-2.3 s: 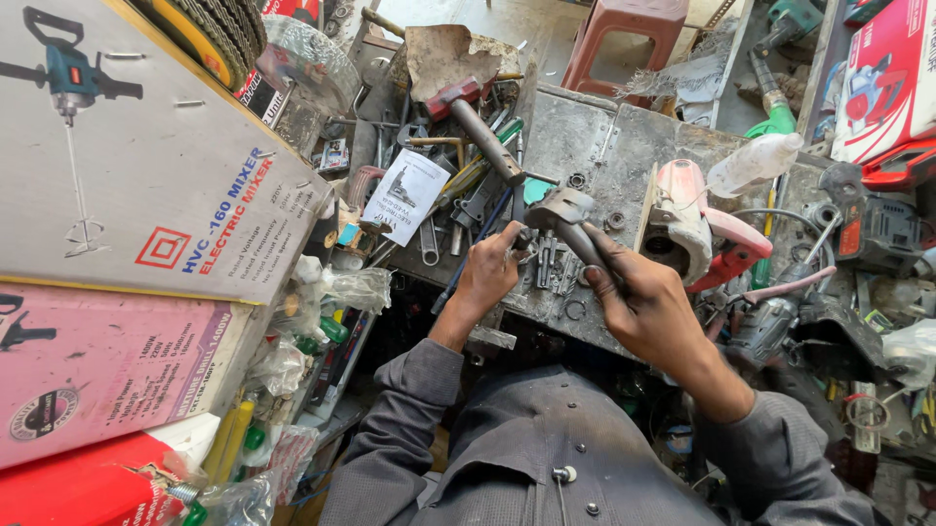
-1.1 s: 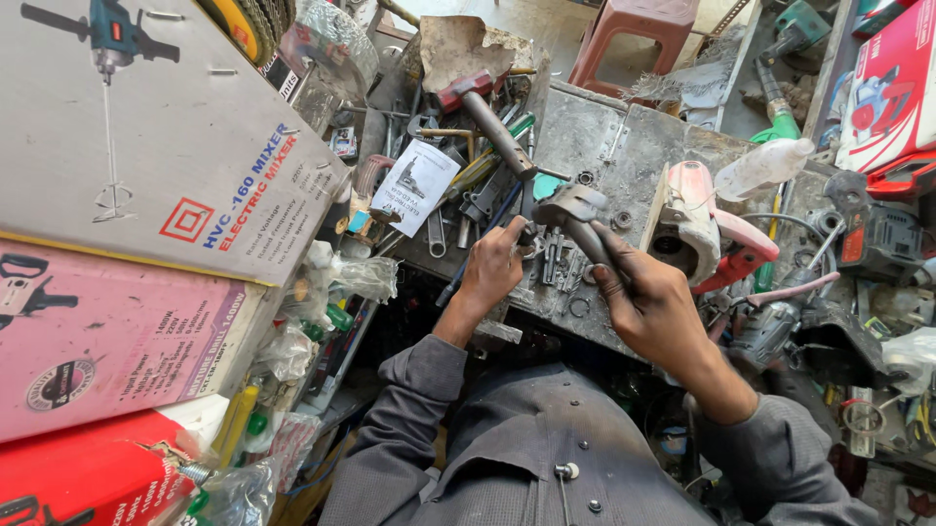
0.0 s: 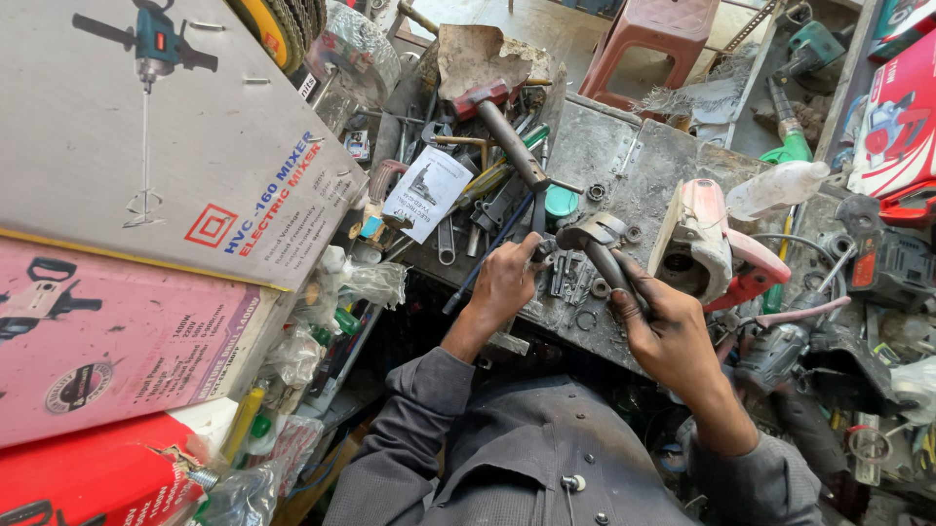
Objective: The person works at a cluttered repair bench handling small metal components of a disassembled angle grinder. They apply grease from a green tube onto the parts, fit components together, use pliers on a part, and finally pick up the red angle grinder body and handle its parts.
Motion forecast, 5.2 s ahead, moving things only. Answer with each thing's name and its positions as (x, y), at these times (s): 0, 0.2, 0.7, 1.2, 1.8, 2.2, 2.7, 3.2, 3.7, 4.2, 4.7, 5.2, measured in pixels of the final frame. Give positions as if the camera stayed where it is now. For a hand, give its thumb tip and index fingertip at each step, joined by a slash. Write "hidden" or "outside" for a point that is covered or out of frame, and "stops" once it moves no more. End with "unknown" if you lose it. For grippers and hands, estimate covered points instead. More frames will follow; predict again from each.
steel-handled claw hammer: (603, 257) (593, 255) (656, 259) (880, 359) (837, 380) (833, 393) stops
steel punch rod: (543, 245) (539, 248) (534, 242) (467, 156) (486, 170) (480, 175) stops
metal bearing housing: (541, 259) (538, 263) (539, 257) (533, 259) (533, 259) (533, 259) (535, 259) (538, 259) (560, 278) stops
small metal circlip: (585, 320) (585, 320) (585, 320) (585, 320) (585, 320) (585, 320) (585, 320) (586, 328) (592, 294) (564, 267) (562, 264) (564, 271)
left hand: (529, 264)/(537, 234) (535, 264)/(537, 242) (540, 258)/(533, 242) (475, 175)/(457, 166) (489, 183)/(464, 170) (534, 262)/(514, 220) (537, 277)/(531, 233) (539, 277)/(531, 239) (574, 296)/(561, 263) (561, 283)/(562, 261) (557, 271)/(557, 260) (553, 279)/(556, 268)
right hand: (615, 291)/(616, 253) (611, 295)/(612, 254) (661, 303)/(666, 261) (863, 395)/(906, 380) (817, 381)/(851, 380) (815, 377)/(823, 369) (580, 327)/(593, 306) (584, 321)/(596, 312) (603, 293)/(603, 282) (574, 275)/(581, 255) (563, 293)/(572, 266) (561, 304)/(571, 275)

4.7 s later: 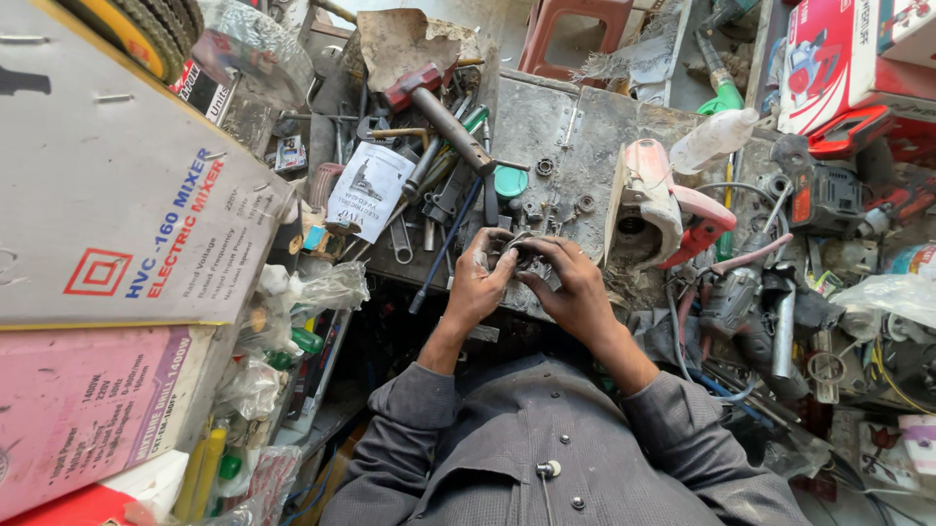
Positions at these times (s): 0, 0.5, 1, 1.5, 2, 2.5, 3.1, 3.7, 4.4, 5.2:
pink-handled pliers: (717, 270) (717, 270) (717, 270) (717, 270) (752, 261) (860, 321) (847, 317) (826, 321) (820, 338) (613, 276)
right hand: (525, 272)/(528, 244) (524, 283)/(529, 252) (535, 280)/(550, 250) (734, 240)/(776, 271) (773, 225)/(800, 234) outside/(934, 315) (863, 280)/(807, 308) (814, 301)/(809, 288) (820, 341)/(877, 306) (609, 270)/(652, 229)

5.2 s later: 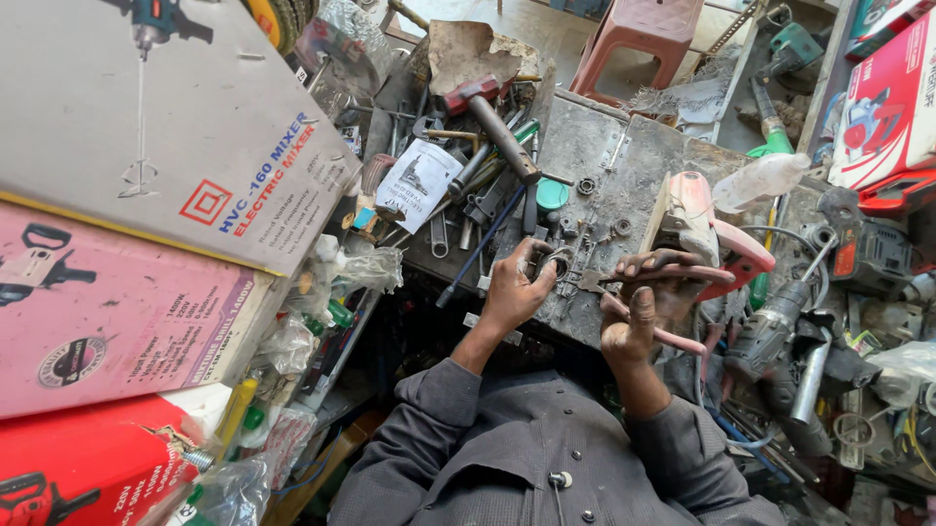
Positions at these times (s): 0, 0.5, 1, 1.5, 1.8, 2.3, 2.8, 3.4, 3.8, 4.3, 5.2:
metal bearing housing: (551, 263) (551, 264) (551, 261) (549, 260) (550, 258) (553, 259) (545, 257) (545, 257) (528, 241) (511, 250) (485, 287)
pink-handled pliers: (643, 295) (636, 296) (625, 299) (619, 292) (619, 287) (622, 294) (672, 299) (679, 301) (683, 297) (645, 266) hidden
left hand: (555, 263)/(549, 251) (556, 262)/(551, 251) (553, 260)/(549, 255) (551, 258)/(548, 251) (552, 258)/(549, 251) (544, 254)/(550, 249) (530, 243)/(544, 242) (559, 274)/(551, 245) (503, 229)/(536, 237) (499, 247)/(516, 245) (493, 293)/(495, 289)
right hand: (640, 290)/(688, 256) (629, 294)/(688, 260) (611, 279)/(676, 248) (618, 247)/(662, 223) (614, 246)/(647, 224) (601, 287)/(664, 244) (690, 310)/(744, 246) (715, 297)/(751, 255) (724, 297)/(747, 253) (662, 255)/(699, 203) (442, 219)/(411, 107)

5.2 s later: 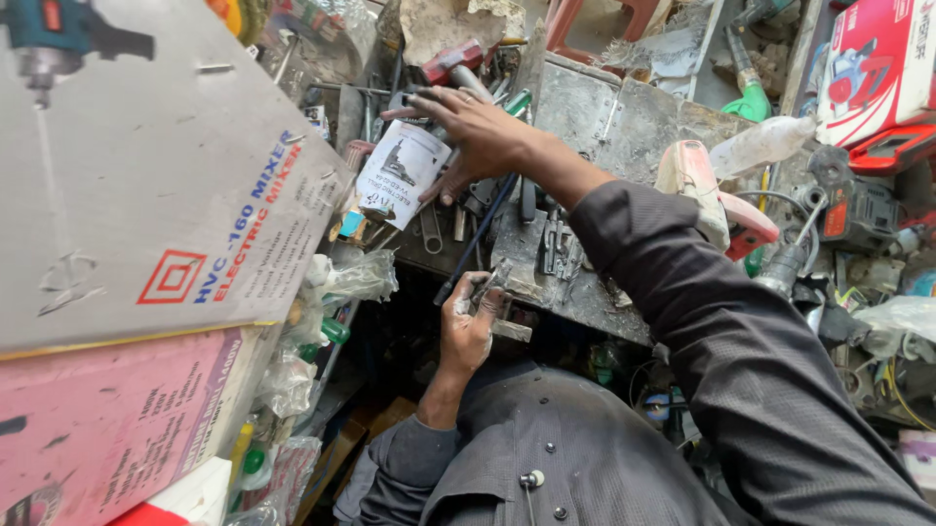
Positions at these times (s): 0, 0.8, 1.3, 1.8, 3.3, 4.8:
metal bearing housing: (490, 282) (517, 285) (502, 286) (503, 285) (508, 286) (518, 284)
short metal spindle: hidden (615, 274) (615, 274) (616, 281) (598, 287) (598, 287)
dark grey rag: hidden hidden hidden (690, 342) (678, 337) (664, 345)
left hand: (500, 289)/(500, 282) (532, 289)/(508, 285) (513, 284)/(504, 286) (514, 285)/(507, 275) (523, 291)/(507, 285) (535, 291)/(512, 281)
right hand: (438, 212)/(393, 85) (649, 333)/(658, 317) (627, 322)/(635, 304) (592, 281)/(622, 277) (665, 323)/(678, 318) (691, 346)/(702, 330)

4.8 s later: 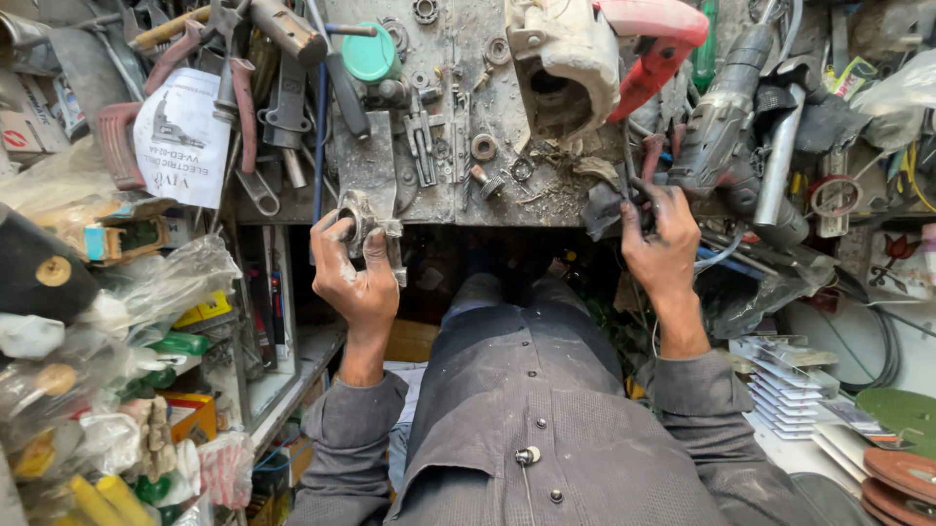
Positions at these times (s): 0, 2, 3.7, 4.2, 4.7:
left hand: (383, 224)/(357, 218) (511, 232)/(489, 216) unknown
right hand: (628, 207)/(637, 183) (543, 222)/(550, 218) unknown

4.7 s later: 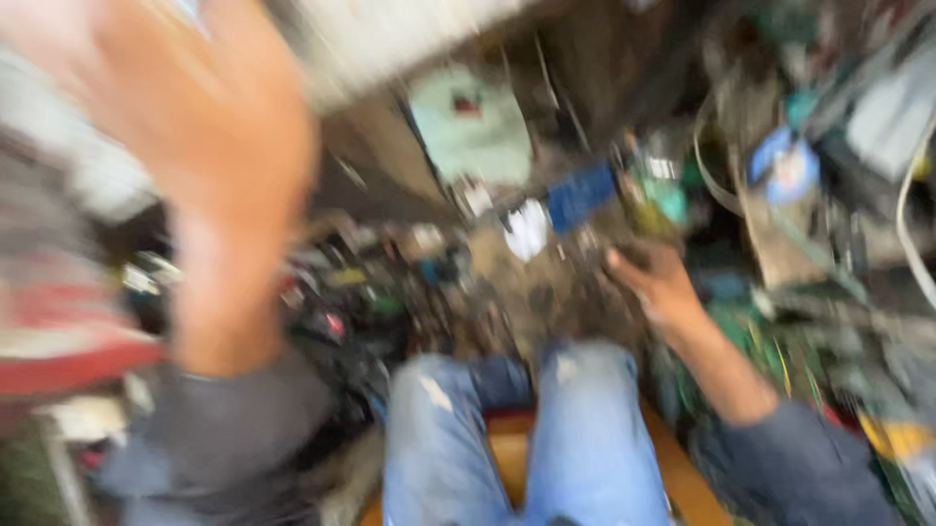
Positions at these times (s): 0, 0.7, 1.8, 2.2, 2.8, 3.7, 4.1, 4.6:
metal bearing housing: hidden (322, 29) outside outside outside outside outside outside
left hand: outside (402, 10)/(354, 25) outside outside outside outside outside outside
right hand: (601, 244)/(590, 235) (694, 150)/(683, 121) outside outside outside outside outside outside

